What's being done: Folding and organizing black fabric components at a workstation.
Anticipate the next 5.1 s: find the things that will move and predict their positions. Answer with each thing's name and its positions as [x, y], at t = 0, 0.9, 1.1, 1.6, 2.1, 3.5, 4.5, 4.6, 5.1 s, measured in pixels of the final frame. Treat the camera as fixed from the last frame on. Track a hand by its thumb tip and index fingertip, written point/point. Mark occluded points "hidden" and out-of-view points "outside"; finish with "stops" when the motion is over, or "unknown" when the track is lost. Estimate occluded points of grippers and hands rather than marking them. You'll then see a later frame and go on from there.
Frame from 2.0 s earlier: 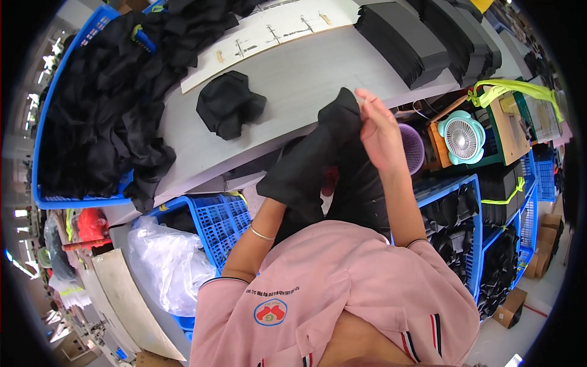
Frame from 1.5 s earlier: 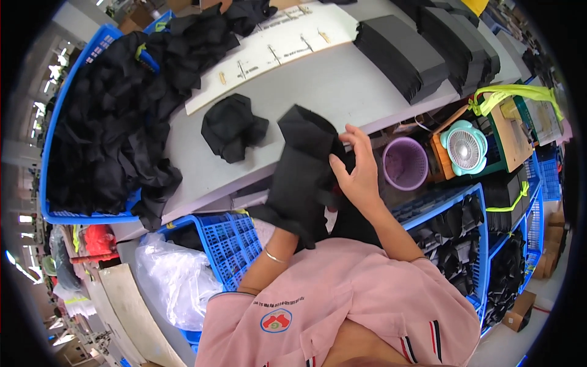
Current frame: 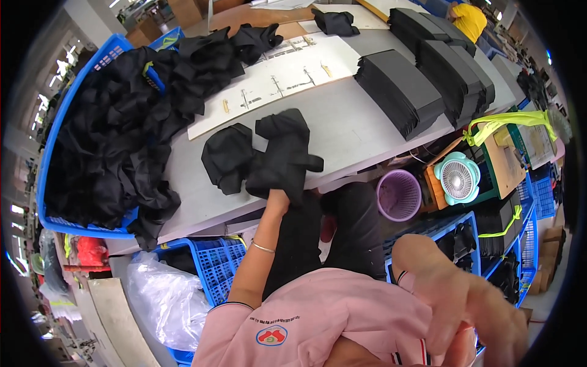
black fabric sleeve with loop: [283, 158] [288, 161] [290, 150] [297, 144] [312, 134] [304, 135] [286, 140] [288, 139] [284, 132]
left hand: [296, 178]/[294, 168] [303, 191]/[303, 175] [304, 184]/[305, 168] [319, 171]/[319, 156] [270, 148]/[273, 140] [287, 162]/[283, 151] [261, 168]/[252, 148] [265, 171]/[257, 151] [275, 162]/[262, 153]

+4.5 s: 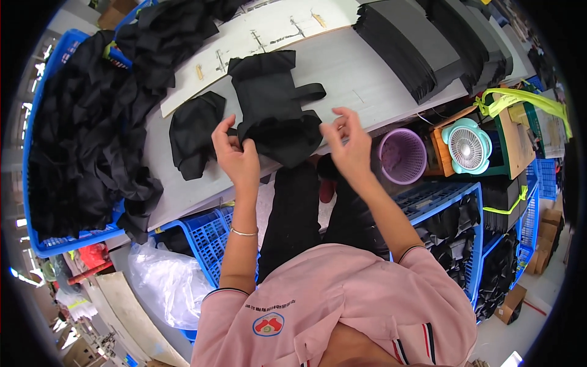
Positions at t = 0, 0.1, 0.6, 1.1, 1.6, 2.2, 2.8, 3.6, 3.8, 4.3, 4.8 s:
black fabric sleeve with loop: [273, 106] [276, 105] [270, 96] [271, 101] [271, 101] [271, 101] [271, 101] [272, 112] [277, 115] [348, 130] [355, 145]
flat black stiffener panel: [419, 33] [419, 33] [419, 33] [421, 48] [361, 185] [339, 192] [349, 186] [304, 173] [314, 176] hidden hidden
left hand: [246, 141]/[234, 119] [252, 143]/[240, 122] [262, 132]/[247, 123] [294, 174]/[284, 160] [341, 181]/[370, 188] [354, 200]/[357, 187] [295, 154]/[281, 135] [279, 162]/[282, 140] [294, 172]/[307, 151] [328, 218]/[331, 187] [332, 208]/[352, 180]
right hand: [325, 126]/[337, 112] [313, 132]/[327, 115] [404, 63]/[418, 48] [413, 86]/[414, 87] [354, 223]/[359, 218] [354, 221]/[372, 196] [360, 208]/[362, 188] [333, 198]/[321, 172] [337, 194]/[326, 168] [362, 150]/[346, 138] [372, 164]/[352, 150]

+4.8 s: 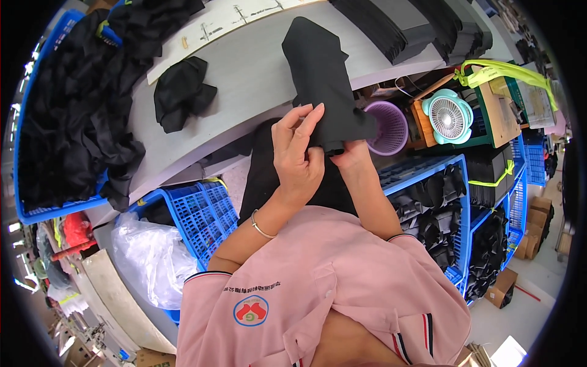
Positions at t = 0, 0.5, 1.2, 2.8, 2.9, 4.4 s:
black fabric sleeve with loop: [325, 86] [322, 88] [287, 77] [277, 130] [286, 131] hidden
left hand: [306, 146]/[322, 110] [303, 146]/[316, 114] [260, 130]/[262, 119] [256, 127]/[264, 121] [258, 128]/[266, 121] [277, 139]/[278, 133]
right hand: [343, 107]/[324, 97] [336, 106]/[322, 97] [289, 119]/[286, 106] [325, 152]/[325, 147] [343, 137]/[343, 129] [428, 209]/[431, 204]

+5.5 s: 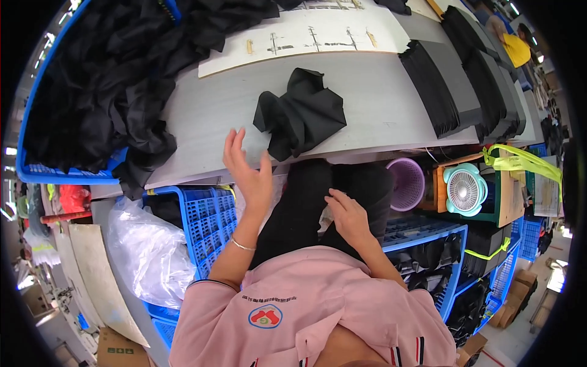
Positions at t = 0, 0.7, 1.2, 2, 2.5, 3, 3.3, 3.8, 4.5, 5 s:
black fabric sleeve with loop: [299, 114] [361, 164] [399, 224] [398, 241] [402, 184] [356, 165] [313, 179] [353, 205] [322, 243] [340, 263]
left hand: [267, 152]/[246, 130] [350, 190]/[348, 187] [374, 260]/[376, 254] [347, 187]/[343, 185] [381, 234]/[378, 199] [325, 129]/[332, 138] [278, 92]/[284, 98] [338, 161]/[335, 160] [297, 160]/[309, 168] [330, 228]/[348, 231]
right hand: [334, 210]/[329, 199] [334, 177]/[333, 167] [353, 153]/[347, 140] [364, 187]/[363, 170] [365, 152]/[364, 139] [343, 155]/[339, 145] [330, 236]/[319, 219] [363, 186]/[387, 156] [352, 196]/[334, 196] [299, 205]/[297, 211]

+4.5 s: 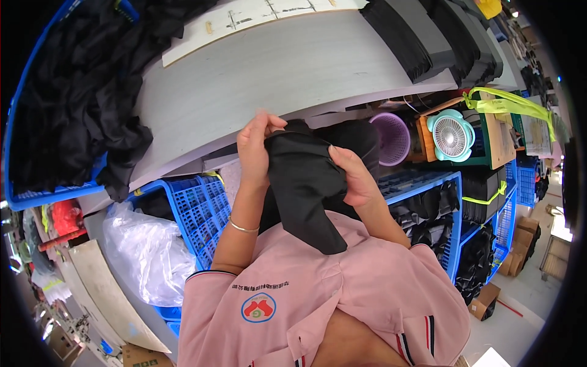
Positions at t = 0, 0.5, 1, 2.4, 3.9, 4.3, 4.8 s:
black fabric sleeve with loop: [305, 183] [330, 210] [277, 170] [277, 169] [293, 65] [290, 54] [286, 60]
left hand: [270, 118]/[283, 124] [317, 182]/[336, 182] [290, 175]/[306, 164] [277, 151]/[286, 132] [276, 89]/[272, 87] [278, 98]/[266, 93] [259, 99]/[249, 85]
right hand: [332, 144]/[314, 148] [282, 169]/[281, 175] [333, 145]/[329, 139] [333, 171]/[336, 165] [317, 94]/[317, 84] [325, 89]/[324, 87] [328, 88]/[335, 83]

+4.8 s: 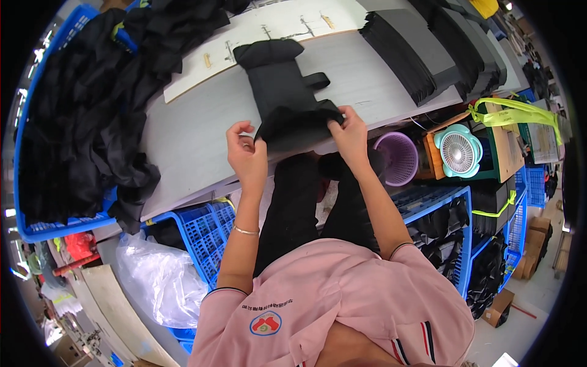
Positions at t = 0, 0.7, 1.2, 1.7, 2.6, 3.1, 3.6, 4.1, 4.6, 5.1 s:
black fabric sleeve with loop: [284, 96] [284, 100] [284, 100] [284, 100] [284, 100] [284, 100] [284, 100] [284, 100] [284, 100] [298, 83]
flat black stiffener panel: [420, 39] [420, 39] [420, 39] [420, 39] [420, 39] [413, 64] [371, 172] [361, 193] [344, 187] [328, 174]
left hand: [260, 139]/[249, 126] [288, 193]/[275, 168] unknown
right hand: [329, 121]/[336, 114] [422, 60]/[425, 58] [420, 64]/[429, 57] [425, 60]/[429, 64] [417, 66]/[422, 59] [412, 111]/[413, 104] [362, 212]/[364, 200] [376, 231]/[375, 224] [352, 209]/[353, 182] [328, 174]/[329, 150]

